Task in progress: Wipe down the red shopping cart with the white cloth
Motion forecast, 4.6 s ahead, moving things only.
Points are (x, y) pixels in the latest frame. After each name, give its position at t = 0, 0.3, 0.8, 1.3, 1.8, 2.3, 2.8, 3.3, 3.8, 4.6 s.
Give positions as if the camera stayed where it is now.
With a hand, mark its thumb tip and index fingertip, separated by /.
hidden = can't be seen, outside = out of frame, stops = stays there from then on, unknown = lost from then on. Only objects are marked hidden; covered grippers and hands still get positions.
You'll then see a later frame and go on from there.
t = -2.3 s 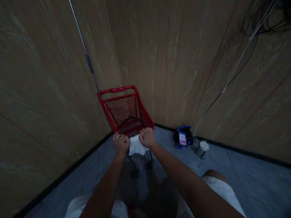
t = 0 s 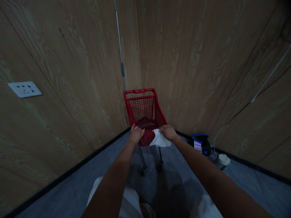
white cloth: (160, 139) (156, 135) (163, 137) (158, 139) (165, 136) (160, 139) (144, 142) (156, 141) (152, 144) (160, 138)
left hand: (145, 130)/(143, 134) (148, 128)/(147, 131) (148, 133)/(148, 134) (149, 133)/(148, 135) (148, 133)/(149, 134) (145, 137)/(145, 130) (139, 137)/(142, 132) (140, 136)/(141, 134) (142, 136)/(143, 136) (137, 135)/(137, 135)
right hand: (158, 131)/(159, 132) (154, 129)/(155, 129) (162, 130)/(160, 129) (158, 134)/(156, 131) (151, 135)/(149, 132) (163, 133)/(161, 130) (144, 138)/(144, 133) (160, 135)/(160, 133) (151, 138)/(150, 135) (161, 129)/(161, 127)

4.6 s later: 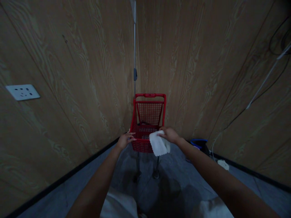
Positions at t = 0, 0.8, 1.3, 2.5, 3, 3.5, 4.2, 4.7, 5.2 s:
red shopping cart: (148, 124) (149, 124) (149, 124) (141, 129) (146, 129) (157, 129) (163, 131) (164, 130) (164, 132)
white cloth: (159, 144) (154, 140) (158, 137) (146, 133) (155, 127) (162, 128) (179, 125) (153, 133) (178, 126)
left hand: (136, 140)/(136, 140) (138, 139)/(138, 140) (137, 138)/(135, 140) (126, 143)/(124, 148) (125, 139)/(124, 145) (144, 139)/(142, 141) (142, 137)/(137, 139) (140, 138)/(139, 139) (138, 139)/(135, 140)
right hand: (160, 134)/(160, 132) (145, 144)/(147, 139) (158, 142)/(156, 140) (146, 138)/(142, 136) (155, 131)/(151, 129) (157, 132)/(154, 130) (176, 130)/(174, 124) (147, 138)/(144, 133) (173, 132)/(170, 127)

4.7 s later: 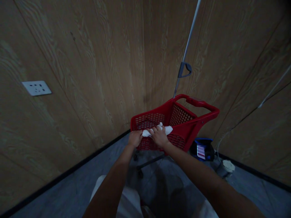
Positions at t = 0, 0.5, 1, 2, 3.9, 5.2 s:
red shopping cart: (168, 127) (168, 130) (170, 129) (169, 130) (160, 126) (154, 123)
white cloth: (157, 130) (182, 124) (154, 130) (150, 131) (201, 112) (177, 106)
left hand: (144, 134)/(143, 136) (142, 135)/(140, 137) (139, 135)/(139, 133) (137, 133)/(138, 132) (134, 128)/(133, 127) (151, 117)/(150, 122)
right hand: (151, 135)/(148, 130) (178, 129)/(174, 125) (147, 134)/(144, 130) (144, 134)/(142, 129) (202, 116)/(197, 112) (181, 110)/(177, 108)

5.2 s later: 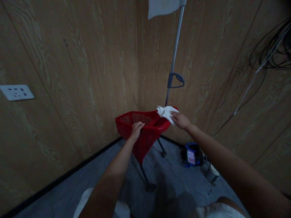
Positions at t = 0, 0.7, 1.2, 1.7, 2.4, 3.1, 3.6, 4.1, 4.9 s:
red shopping cart: (145, 130) (142, 128) (141, 129) (140, 129) (139, 130) (136, 128) (135, 128) (141, 130) (153, 129)
white cloth: (167, 113) (161, 112) (148, 117) (150, 115) (162, 115) (150, 121) (149, 122) (157, 120) (164, 129)
left hand: (142, 124)/(142, 128) (148, 123)/(142, 126) (141, 123)/(137, 126) (131, 123)/(129, 127) (125, 122)/(124, 126) (143, 120)/(143, 121) (140, 117)/(140, 120) (126, 118)/(127, 123) (143, 122)/(140, 121)
right hand: (170, 117)/(167, 115) (162, 115)/(161, 114) (146, 121)/(144, 119) (147, 120)/(144, 117) (163, 115)/(162, 114) (152, 122)/(149, 120) (154, 124)/(150, 122) (160, 118)/(156, 117) (166, 130)/(161, 125)

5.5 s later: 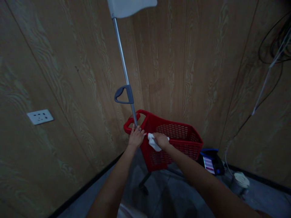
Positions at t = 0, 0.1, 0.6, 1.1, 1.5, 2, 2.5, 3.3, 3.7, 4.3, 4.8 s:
red shopping cart: (163, 142) (162, 141) (161, 139) (161, 139) (169, 139) (171, 143) (158, 148) (153, 151) (153, 150) stops
white cloth: (156, 142) (161, 143) (178, 146) (164, 143) (197, 146) (172, 146) (171, 157) (152, 156) (182, 158) (154, 154) (182, 158)
left hand: (146, 133)/(145, 133) (145, 133)/(143, 133) (152, 135)/(150, 136) (152, 135)/(151, 135) (158, 134)/(156, 135) (158, 137)/(156, 138) (144, 142)/(142, 141) (136, 145)/(135, 146) (138, 143)/(137, 144) (141, 143)/(139, 145) (141, 143)/(141, 144)
right hand: (153, 138)/(153, 136) (160, 140)/(160, 138) (174, 143)/(172, 140) (163, 140)/(162, 139) (195, 144)/(194, 141) (168, 144)/(168, 141) (169, 153)/(170, 151) (149, 151)/(150, 150) (178, 154)/(178, 149) (151, 150)/(151, 147) (175, 153)/(175, 151)

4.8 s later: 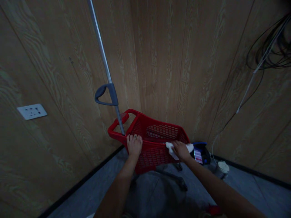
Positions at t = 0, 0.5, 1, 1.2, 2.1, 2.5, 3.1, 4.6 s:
white cloth: (177, 150) (152, 149) (175, 151) (153, 148) (177, 153) (148, 149) (166, 151) (174, 154)
left hand: (141, 137)/(141, 138) (140, 139)/(138, 139) (139, 138)/(138, 139) (140, 139)/(139, 139) (139, 138)/(139, 139) (139, 140)/(139, 140) (141, 138)/(140, 139) (137, 134)/(137, 132)
right hand: (171, 147)/(171, 144) (150, 146)/(150, 142) (170, 148)/(169, 145) (149, 145)/(148, 142) (172, 150)/(170, 146) (144, 145)/(142, 142) (163, 148)/(163, 145) (175, 152)/(173, 149)

